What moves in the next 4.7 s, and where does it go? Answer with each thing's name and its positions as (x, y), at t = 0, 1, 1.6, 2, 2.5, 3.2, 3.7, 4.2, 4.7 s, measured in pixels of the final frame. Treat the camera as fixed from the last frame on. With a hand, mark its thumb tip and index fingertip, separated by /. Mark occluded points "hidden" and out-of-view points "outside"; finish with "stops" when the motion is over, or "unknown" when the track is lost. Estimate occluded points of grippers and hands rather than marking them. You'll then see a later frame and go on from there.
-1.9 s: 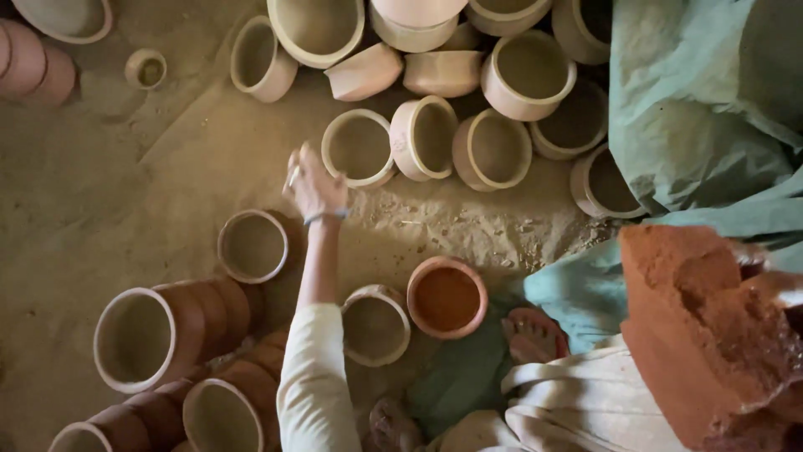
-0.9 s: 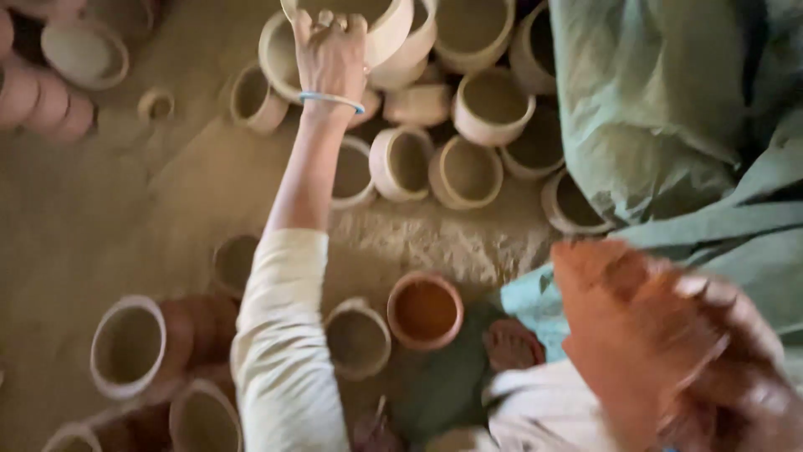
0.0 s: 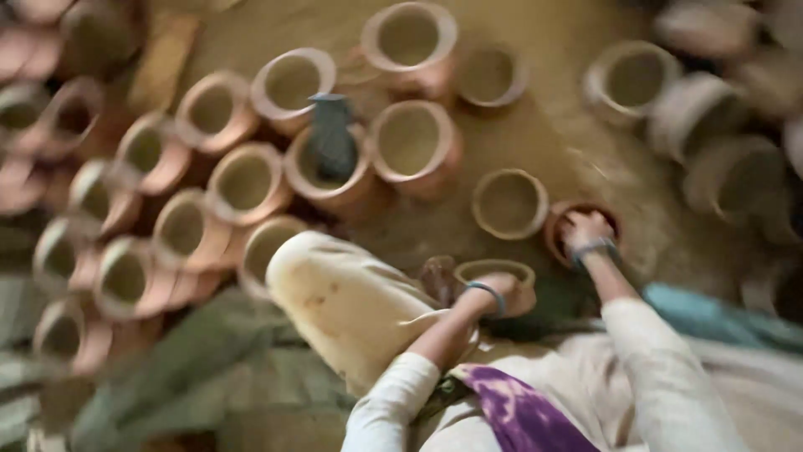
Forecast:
red-brown slip-soaked cloth: (580, 226) (589, 218) (614, 218) (624, 223) (611, 217) (594, 209) (598, 209) (605, 207) (622, 220)
shallow clay pot: (494, 284) (519, 271) (529, 272) (527, 271) (521, 272) (509, 258) (500, 272) (495, 276) (518, 267)
left hand: (522, 303)/(516, 300) (550, 265)/(544, 262) (557, 260)/(553, 262) (558, 261)/(553, 265) (559, 274)/(554, 266) (536, 284)/(539, 268) (520, 288)/(524, 274) (445, 332)/(453, 321) (557, 291)/(561, 285)
right hand: (562, 225)/(567, 219) (579, 226)/(578, 201) (612, 225)/(610, 209) (626, 231)/(618, 207) (605, 215)/(611, 191) (589, 212)/(592, 197) (586, 216)/(599, 192) (596, 203)/(596, 200) (622, 216)/(619, 205)

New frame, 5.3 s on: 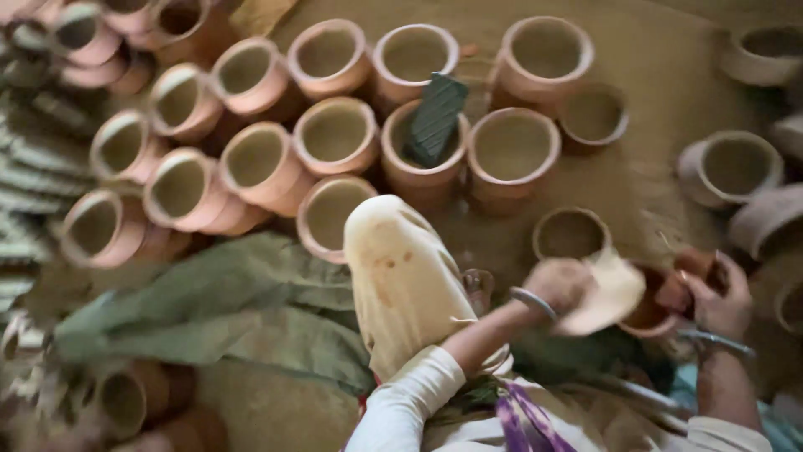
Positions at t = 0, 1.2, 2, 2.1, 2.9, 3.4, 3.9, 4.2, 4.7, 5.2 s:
red-brown slip-soaked cloth: (688, 279) (566, 236) (587, 234) (621, 231) (598, 235) (658, 212) (612, 277) (637, 178) (652, 244) (655, 252)
shallow clay pot: (602, 294) (563, 193) (566, 197) (564, 197) (576, 216) (578, 232) (577, 213) (577, 229) (557, 193) (557, 198)
left hand: (584, 283)/(581, 284) (494, 185)/(528, 175) (496, 188)/(531, 180) (494, 187)/(527, 177) (520, 193)/(556, 193) (527, 206)/(550, 206) (512, 189)/(545, 185) (520, 195)/(556, 189) (506, 187)/(534, 175) (500, 190)/(525, 177)
right hand: (684, 280)/(707, 262) (562, 269)/(581, 228) (575, 268)/(595, 229) (597, 261)/(630, 218) (592, 257)/(589, 223) (655, 214)/(671, 181) (594, 303)/(577, 287) (611, 222)/(607, 190) (637, 267)/(645, 242) (638, 280)/(644, 247)

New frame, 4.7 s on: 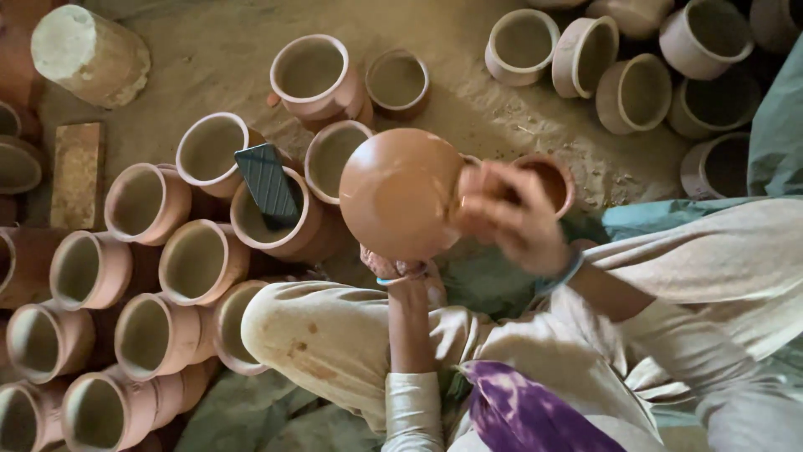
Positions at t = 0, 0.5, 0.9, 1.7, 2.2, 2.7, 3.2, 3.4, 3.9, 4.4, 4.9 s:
red-brown slip-soaked cloth: (477, 198) (484, 202) (472, 139) (501, 194) (505, 183) (489, 208) (489, 203) (478, 231) (474, 232) (472, 226) (473, 233)
shallow clay pot: (401, 193) (406, 197) (425, 206) (472, 232) (472, 233) (467, 224) (466, 223) (458, 226) stops
left hand: (360, 221)/(373, 194) (359, 226)/(370, 199) (360, 222)/(372, 193) (400, 194)/(477, 185) (417, 215)/(480, 212) (415, 209)/(467, 200) (426, 207)/(472, 207) (389, 204)/(462, 206) (386, 204)/(459, 202) (386, 203)/(460, 200) (392, 208)/(461, 201)
right hand: (486, 220)/(467, 205) (495, 227)/(470, 209) (480, 169)/(464, 137) (501, 218)/(522, 179) (518, 194)/(529, 153) (503, 230)/(484, 220) (494, 220)/(478, 208) (481, 253)/(467, 239) (478, 258)/(466, 250) (487, 246)/(459, 237) (500, 255)/(467, 242)

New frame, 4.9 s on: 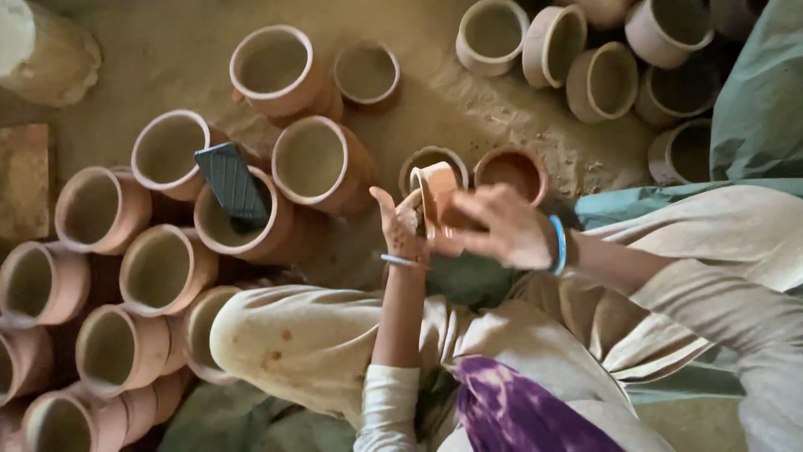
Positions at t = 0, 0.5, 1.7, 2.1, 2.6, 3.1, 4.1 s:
red-brown slip-soaked cloth: (454, 216) (461, 206) (461, 225) (458, 225) (463, 196) (500, 162) (484, 174)
shallow clay pot: (439, 207) (443, 207) (447, 214) (446, 216) (446, 214) (464, 211) (454, 211)
left hand: (370, 195)/(442, 183) (376, 196)/(446, 187) (379, 201)/(448, 188) (371, 201)/(442, 195) (383, 200)/(443, 195) (389, 214)/(444, 207) (390, 207)/(444, 201)
right hand: (482, 237)/(448, 226) (464, 227)/(453, 205) (495, 255)/(458, 249) (484, 259)/(453, 247) (470, 225)/(452, 210) (492, 160)/(474, 152) (485, 195)/(473, 176)

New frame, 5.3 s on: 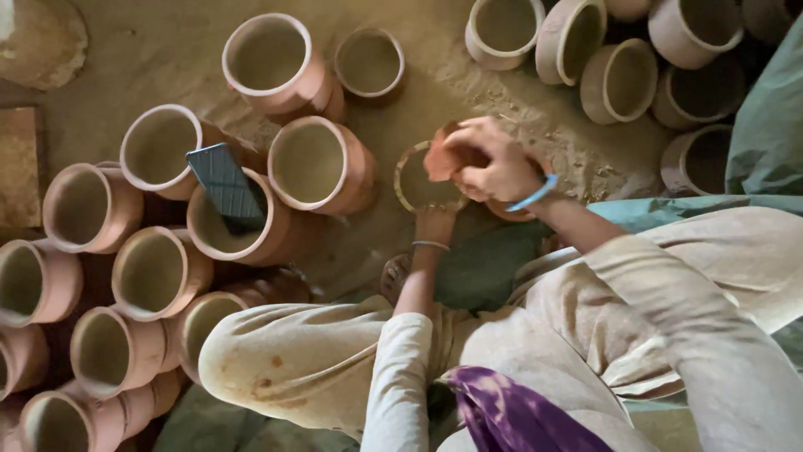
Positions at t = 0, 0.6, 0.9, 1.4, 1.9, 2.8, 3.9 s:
red-brown slip-soaked cloth: (452, 153) (431, 129) (470, 198) (412, 153) (473, 155) (460, 149) (619, 121)
left hand: (451, 211)/(451, 205) (461, 231)/(455, 199) (433, 198)/(427, 173) (347, 213)/(332, 182) (346, 214)/(331, 180) (344, 212)/(331, 181) (466, 222)/(460, 210)
right hand: (461, 169)/(454, 140) (436, 149)/(428, 145) (470, 203)/(461, 196) (410, 164)/(408, 142) (476, 179)/(473, 174) (467, 171)/(451, 164) (624, 144)/(627, 100)

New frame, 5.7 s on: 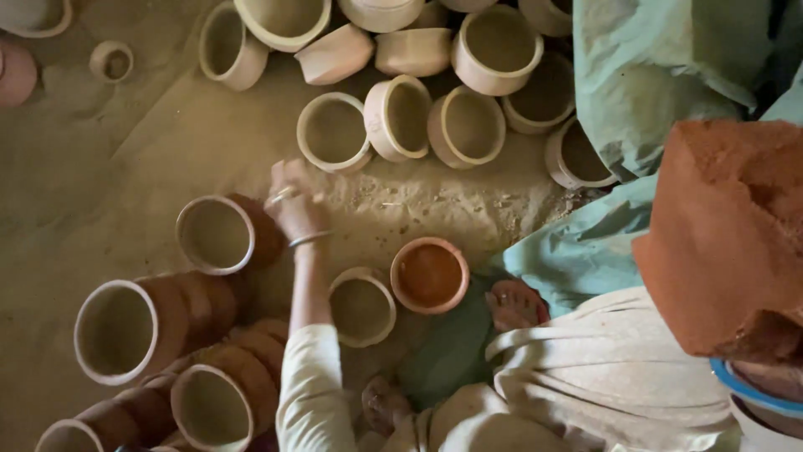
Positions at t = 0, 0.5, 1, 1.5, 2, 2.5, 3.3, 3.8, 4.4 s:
red-brown slip-soaked cloth: hidden hidden (730, 209) (419, 234) (378, 266) (396, 256) (404, 272) (311, 380) (323, 407)
shallow clay pot: (467, 128) (454, 137) (476, 163) (431, 303) (453, 316) (454, 312) (435, 297) (345, 294) (322, 307)
left hand: (318, 181)/(300, 168) (445, 154)/(447, 137) (486, 172)/(476, 172) (367, 313)/(389, 302) (432, 314)/(434, 317) (429, 313)/(432, 316) (401, 311)/(400, 308) (283, 355)/(300, 329) (263, 387)/(275, 352)

